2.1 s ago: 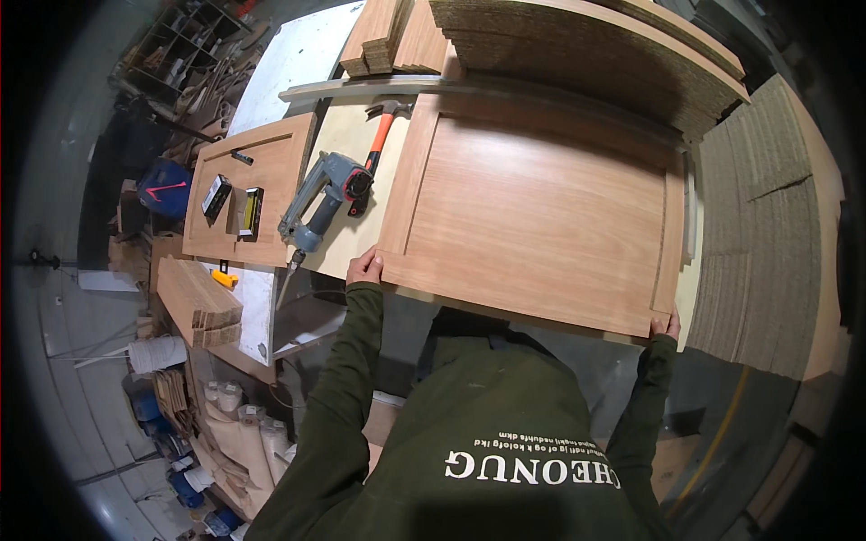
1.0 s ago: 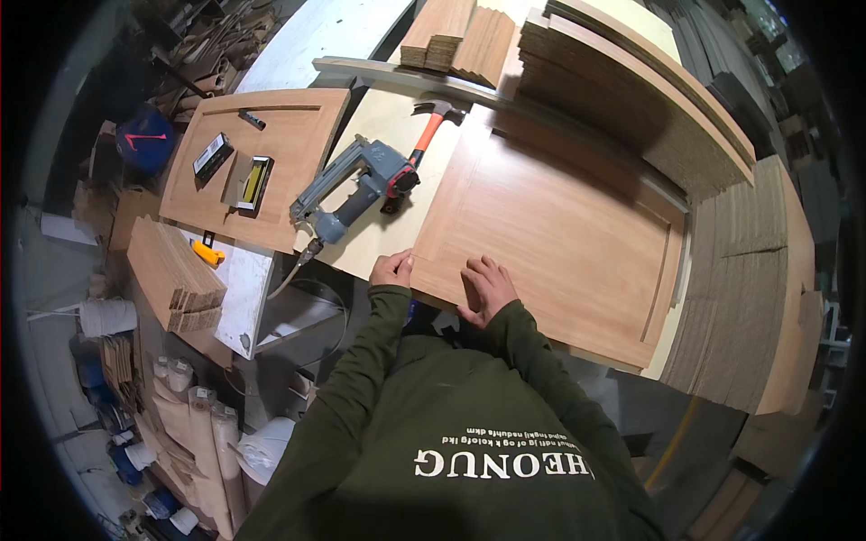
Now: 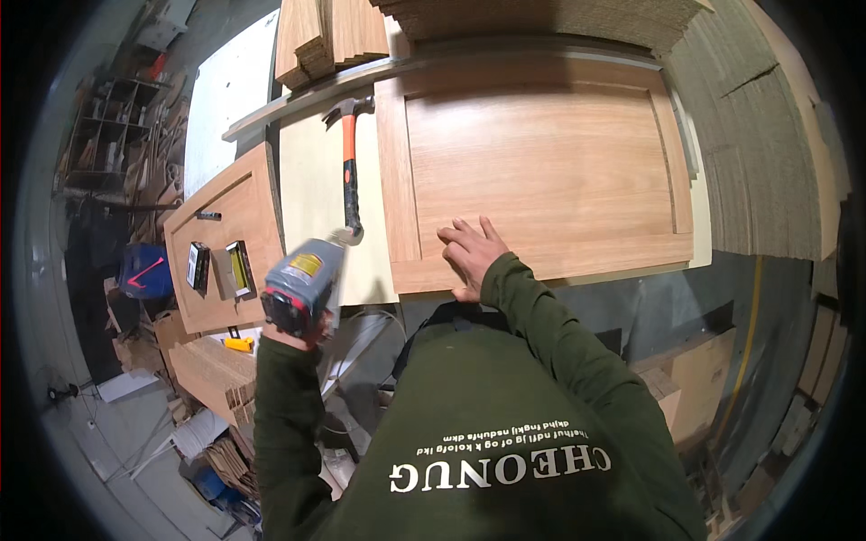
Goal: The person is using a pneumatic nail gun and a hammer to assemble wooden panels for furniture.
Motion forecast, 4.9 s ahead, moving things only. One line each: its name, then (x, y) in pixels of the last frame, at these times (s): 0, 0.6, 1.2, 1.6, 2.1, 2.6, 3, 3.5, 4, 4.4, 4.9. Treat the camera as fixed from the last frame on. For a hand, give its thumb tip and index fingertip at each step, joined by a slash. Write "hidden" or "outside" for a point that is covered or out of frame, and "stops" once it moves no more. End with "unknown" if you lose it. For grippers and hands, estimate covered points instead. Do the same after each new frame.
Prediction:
framed wooden cabinet door panel: (534, 165) (534, 166) (536, 164) (536, 162) (542, 169) (548, 170) (580, 158) (566, 169) (548, 170) (553, 166) (565, 170)
gray pneumatic nail gun: (303, 281) (372, 298) (355, 304) (354, 297) (388, 360) (465, 370) (533, 374) (614, 372) (569, 422) (554, 427) (567, 427)
left hand: (329, 313)/(328, 281) (378, 326)/(375, 305) (359, 324)/(369, 296) (359, 316)/(365, 287) (395, 378)/(394, 364) unknown
right hand: (461, 288)/(455, 256) (460, 290)/(455, 260) (460, 290)/(455, 259) (461, 288)/(456, 258) (473, 286)/(460, 251) (538, 282)/(535, 242) (626, 272)/(627, 234) (632, 268)/(625, 231) (655, 250)/(672, 209) (659, 248)/(672, 212) (657, 250)/(669, 224)

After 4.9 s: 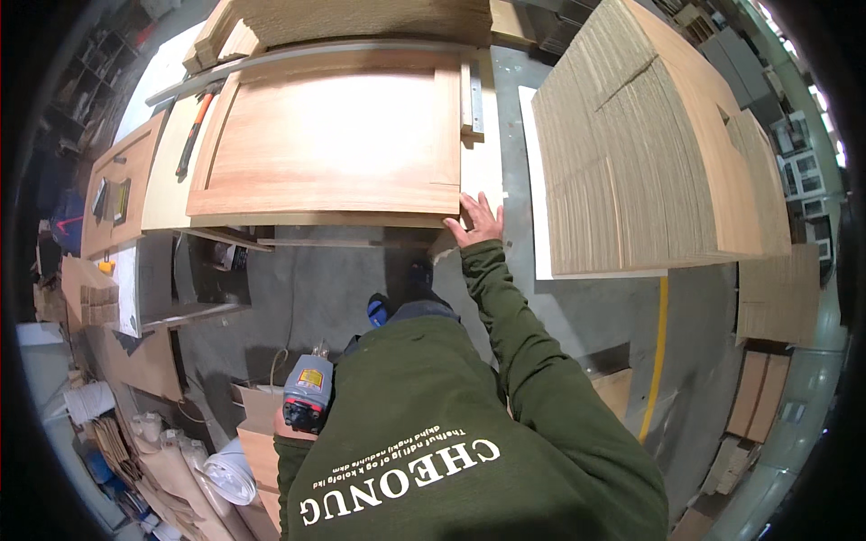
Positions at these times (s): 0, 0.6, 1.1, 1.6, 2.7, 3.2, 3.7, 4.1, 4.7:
framed wooden cabinet door panel: (332, 133) (330, 126) (328, 141) (303, 152) (311, 163) (351, 181) (318, 150) (335, 176) (313, 162)
gray pneumatic nail gun: (309, 390) (314, 372) (311, 365) (277, 379) (124, 201) (129, 167) (124, 180) stops
claw hammer with orange and black handle: (195, 127) (195, 127) (195, 127) (195, 127) (195, 127) (195, 127) (195, 127) (201, 123) (154, 151)
left hand: (315, 407)/(310, 402) (319, 396)/(308, 384) (330, 401)/(308, 388) (301, 390)/(273, 390) (146, 231)/(131, 218) (158, 173)/(145, 159) (225, 162)/(208, 148) (196, 160)/(186, 148) (214, 167)/(201, 158)
right hand: (446, 224)/(461, 196) (445, 217)/(466, 189) (376, 91)/(393, 67) (357, 103)/(378, 77) (376, 98)/(395, 73) (462, 187)/(500, 173) (438, 177)/(477, 179) (454, 201)/(477, 191) (446, 182)/(467, 175)

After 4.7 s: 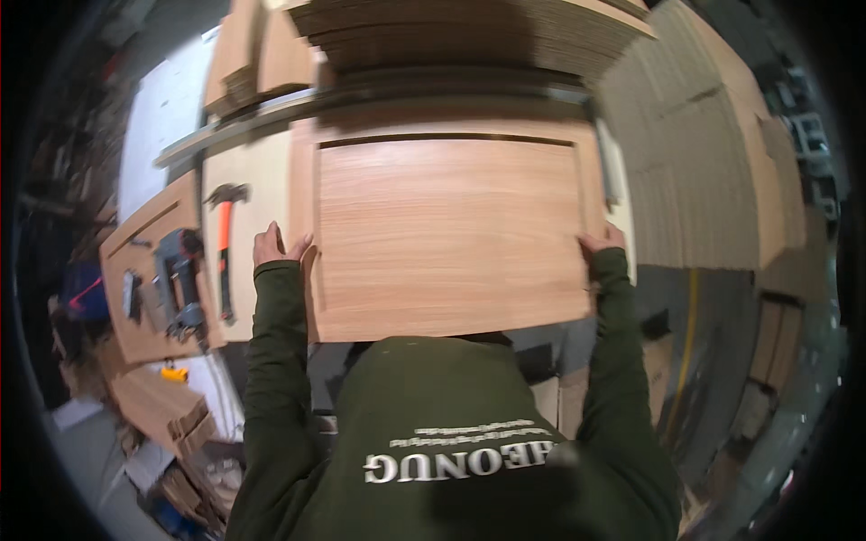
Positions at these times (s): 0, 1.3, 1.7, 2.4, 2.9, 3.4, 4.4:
framed wooden cabinet door panel: (449, 227) (433, 174) (354, 154) (333, 159) (351, 144) (480, 112) (464, 148)
left hand: (301, 240)/(273, 228) (259, 231)/(215, 223) (262, 242)/(240, 232) (178, 207)/(171, 189) (109, 220)/(133, 180) (81, 237)/(99, 205) (173, 201)/(154, 204)
right hand: (581, 236)/(592, 223) (661, 198)/(715, 201) (604, 116)/(619, 44) (596, 125)/(637, 72) (669, 124)/(696, 78) (718, 140)/(767, 88) (729, 116)/(706, 108)

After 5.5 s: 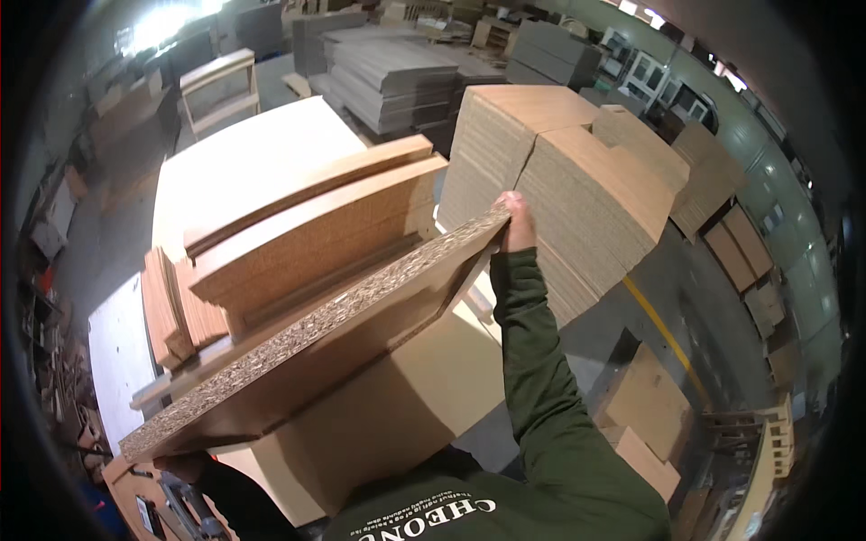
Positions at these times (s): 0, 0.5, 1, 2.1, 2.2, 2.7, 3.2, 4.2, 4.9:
framed wooden cabinet door panel: (338, 345) (331, 352) (287, 374) (274, 370) (266, 376) (271, 372) (265, 377) (268, 373) (245, 401)
claw hammer with orange and black handle: (212, 470) (212, 470) (212, 470) (152, 469) (130, 462) (150, 403) (151, 401) (132, 418) (139, 431)
left hand: (152, 455)/(149, 432) (131, 454)/(125, 438) (160, 455)/(178, 434) (170, 487)/(159, 477) (151, 476)/(136, 464) (140, 423)/(113, 375) (152, 426)/(127, 376) (95, 433)/(76, 400) (148, 442)/(128, 418)
right hand: (510, 200)/(501, 207) (540, 168)/(521, 172) (546, 165)/(536, 162) (265, 346)/(258, 308) (267, 350)/(255, 309) (286, 357)/(253, 304) (283, 352)/(257, 312) (282, 347)/(267, 317) (224, 371)/(204, 354)

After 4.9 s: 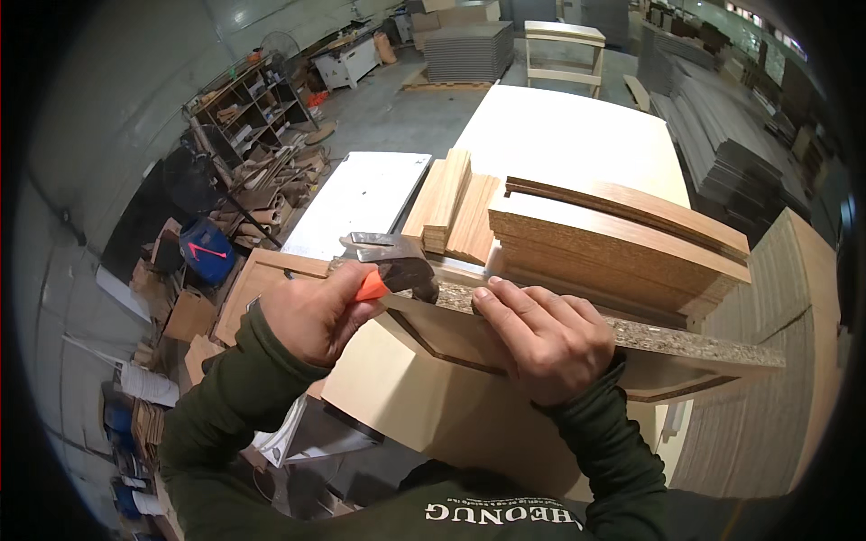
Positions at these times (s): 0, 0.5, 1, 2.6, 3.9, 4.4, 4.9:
framed wooden cabinet door panel: (501, 352) (544, 358) (547, 360) (599, 349) (620, 371) (641, 364) (645, 359)
claw hammer with orange and black handle: (369, 285) (320, 223) (443, 301) (509, 298) (582, 233) (610, 292) (744, 182)
left hand: (373, 302)/(370, 269) (365, 284)/(362, 206) (439, 322)/(444, 286) (514, 324)/(515, 294) (566, 323)/(547, 274) (604, 323)/(590, 276) (642, 236)/(625, 179)
right hand: (507, 316)/(501, 289) (570, 343)/(573, 331) (572, 340)/(573, 327) (636, 340)/(637, 329) (667, 356)/(673, 342) (688, 354)/(696, 341) (689, 351)/(694, 342)

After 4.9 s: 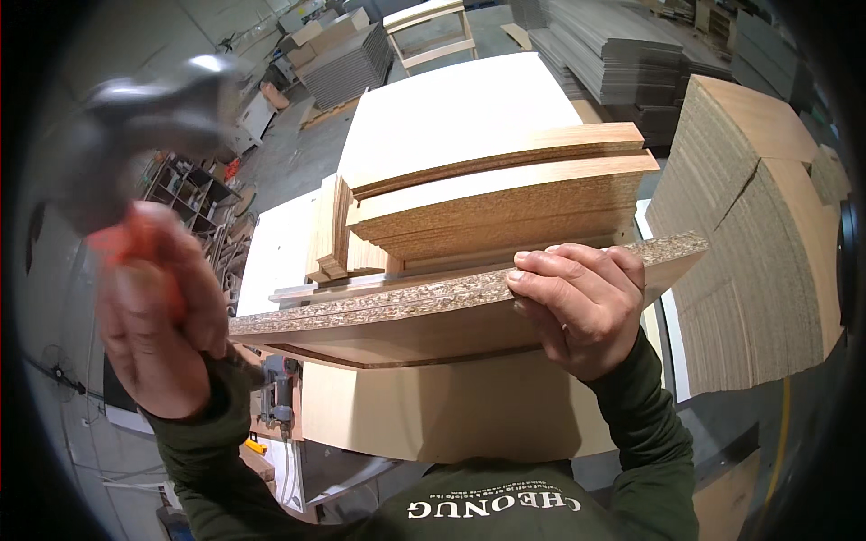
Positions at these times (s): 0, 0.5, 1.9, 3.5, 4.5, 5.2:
framed wooden cabinet door panel: (460, 325) (460, 325) (515, 313) (542, 303) (557, 295) (464, 293)
claw hammer with orange and black handle: (129, 243) (366, 305) (401, 296) (553, 121) (570, 203) (419, 430)
left hand: (192, 278)/(213, 224) (373, 329)/(360, 308) (421, 319)/(405, 289) (570, 154)/(560, 115) (563, 231)/(565, 208) (427, 431)/(419, 432)
right hand: (531, 293)/(528, 281) (525, 289)/(525, 279) (624, 264)/(676, 182) (667, 221)/(652, 236) (663, 196)/(650, 214) (624, 263)/(632, 251)

